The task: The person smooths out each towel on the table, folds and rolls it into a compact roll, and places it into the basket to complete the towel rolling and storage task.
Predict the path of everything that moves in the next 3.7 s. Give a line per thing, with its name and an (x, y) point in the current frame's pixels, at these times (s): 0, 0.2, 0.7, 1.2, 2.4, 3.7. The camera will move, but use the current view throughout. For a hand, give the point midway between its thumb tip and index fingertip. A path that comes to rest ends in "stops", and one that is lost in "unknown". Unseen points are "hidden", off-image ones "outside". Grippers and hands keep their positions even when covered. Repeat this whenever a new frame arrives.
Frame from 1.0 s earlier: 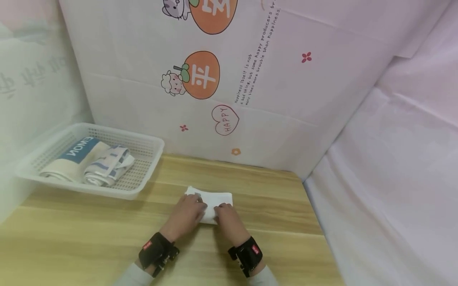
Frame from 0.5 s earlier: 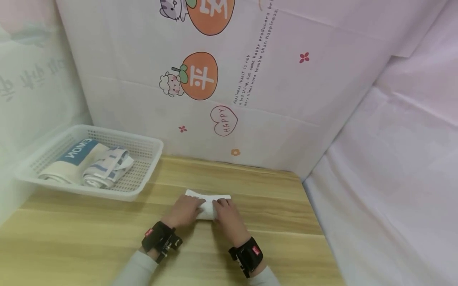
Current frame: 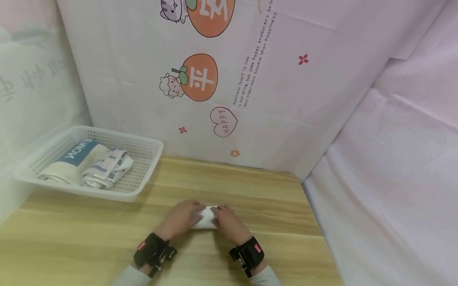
white towel: (206, 217) (205, 218) (206, 222) (202, 221) (181, 193) (129, 149)
left hand: (209, 213) (207, 219) (208, 217) (202, 223) (179, 200) (124, 157)
right hand: (215, 216) (215, 215) (217, 223) (210, 220) (192, 189) (127, 193)

